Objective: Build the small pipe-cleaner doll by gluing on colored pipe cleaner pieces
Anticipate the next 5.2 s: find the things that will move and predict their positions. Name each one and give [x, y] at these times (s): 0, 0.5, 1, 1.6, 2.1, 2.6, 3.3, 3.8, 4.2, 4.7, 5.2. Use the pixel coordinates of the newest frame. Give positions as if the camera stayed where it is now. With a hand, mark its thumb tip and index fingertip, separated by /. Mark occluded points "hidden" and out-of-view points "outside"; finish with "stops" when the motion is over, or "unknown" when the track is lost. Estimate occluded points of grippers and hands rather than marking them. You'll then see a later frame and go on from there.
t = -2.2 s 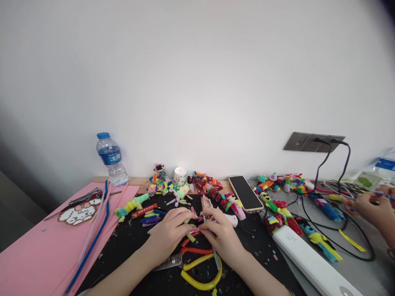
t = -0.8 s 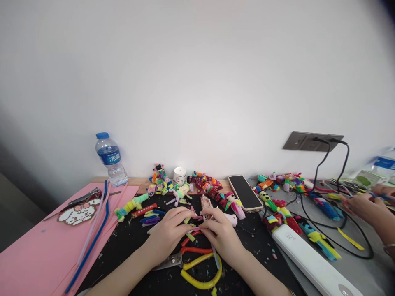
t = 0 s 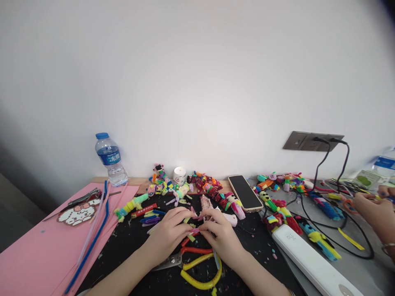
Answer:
left hand: [190, 228]/[194, 232] [189, 227]/[195, 232] [189, 227]/[195, 232] [189, 228]/[195, 232] [188, 227]/[195, 232] [190, 228]/[195, 231] [190, 230]/[197, 232] [189, 228]/[195, 233] [188, 223]/[192, 222] [182, 216]/[189, 208] [181, 218]/[189, 209]

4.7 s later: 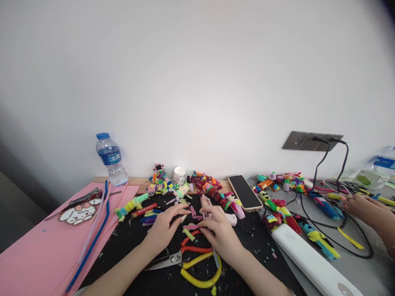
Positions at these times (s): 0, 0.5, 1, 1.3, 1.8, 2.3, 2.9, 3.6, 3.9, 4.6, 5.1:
short pink pipe cleaner piece: [193, 211] [193, 211] [193, 211] [193, 211] [193, 211] [193, 211] [190, 210] [186, 210] stops
left hand: [182, 216]/[189, 207] [181, 218]/[189, 209] [180, 219]/[189, 208] [181, 219]/[189, 207] [182, 214]/[187, 206] [184, 217]/[193, 210] [182, 215]/[195, 215] [181, 215]/[190, 215] [181, 213]/[187, 216] [183, 215]/[188, 212] [182, 209]/[183, 214]
right hand: [202, 226]/[197, 228] [202, 226]/[197, 229] [208, 220]/[203, 224] [209, 218]/[205, 222] [211, 217]/[206, 221] [213, 215]/[205, 216] [211, 216]/[205, 220] stops

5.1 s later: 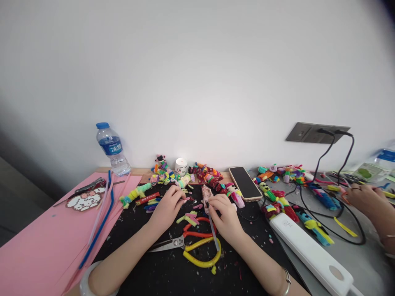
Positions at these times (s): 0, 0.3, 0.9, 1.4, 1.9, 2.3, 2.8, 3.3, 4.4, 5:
short pink pipe cleaner piece: [186, 199] [194, 206] [197, 211] [199, 215] [198, 216] [196, 214] [197, 214] [198, 215] [200, 217] [200, 218]
left hand: [184, 198]/[185, 202] [190, 205]/[193, 205] [193, 212]/[195, 211] [197, 218]/[199, 220] [193, 214]/[195, 219] [192, 212]/[196, 216] [194, 214]/[195, 220] [196, 213]/[196, 220] [195, 218]/[198, 223] [195, 220]/[200, 225]
right hand: [211, 205]/[206, 209] [207, 209]/[201, 207] [205, 212]/[200, 214] [205, 216]/[199, 215] [205, 218]/[196, 217] [204, 214]/[199, 214] [203, 213]/[200, 216] [205, 213]/[202, 218] stops

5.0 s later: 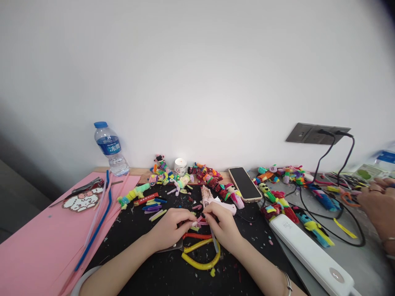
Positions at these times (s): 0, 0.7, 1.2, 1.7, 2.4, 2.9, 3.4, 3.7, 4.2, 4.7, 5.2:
short pink pipe cleaner piece: [199, 220] [191, 201] [187, 199] stops
left hand: [194, 222]/[199, 226] [185, 204]/[187, 210] [183, 202]/[185, 206] [181, 200]/[184, 204] stops
right hand: [206, 212]/[203, 219] [222, 208]/[216, 192] [219, 208]/[214, 196] [209, 206]/[212, 210] [207, 210]/[211, 215] [206, 210]/[214, 214] [207, 210]/[215, 213] [208, 210]/[215, 212] stops

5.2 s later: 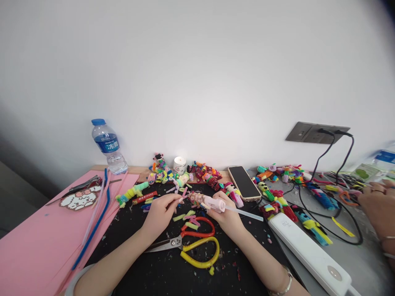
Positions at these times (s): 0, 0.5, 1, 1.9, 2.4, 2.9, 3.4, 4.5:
pink hot glue gun: [210, 202] [211, 202] [211, 201] [212, 200] [212, 197] [208, 199] [207, 201] [206, 194]
short pink pipe cleaner piece: [185, 197] [185, 196] [185, 196] [186, 195] [186, 194] [186, 195] [190, 200] [197, 215]
left hand: [179, 199]/[183, 201] [179, 199]/[183, 201] [179, 199]/[183, 201] [178, 199]/[182, 201] [181, 197]/[182, 200] [181, 198]/[182, 201] [184, 202]/[186, 205] [192, 214]/[194, 221]
right hand: [207, 207]/[214, 208] [209, 207]/[215, 208] [208, 206]/[215, 206] [210, 204]/[216, 208] [212, 202]/[214, 203] [221, 208]/[211, 195] [222, 205]/[212, 191] [202, 213]/[194, 206]

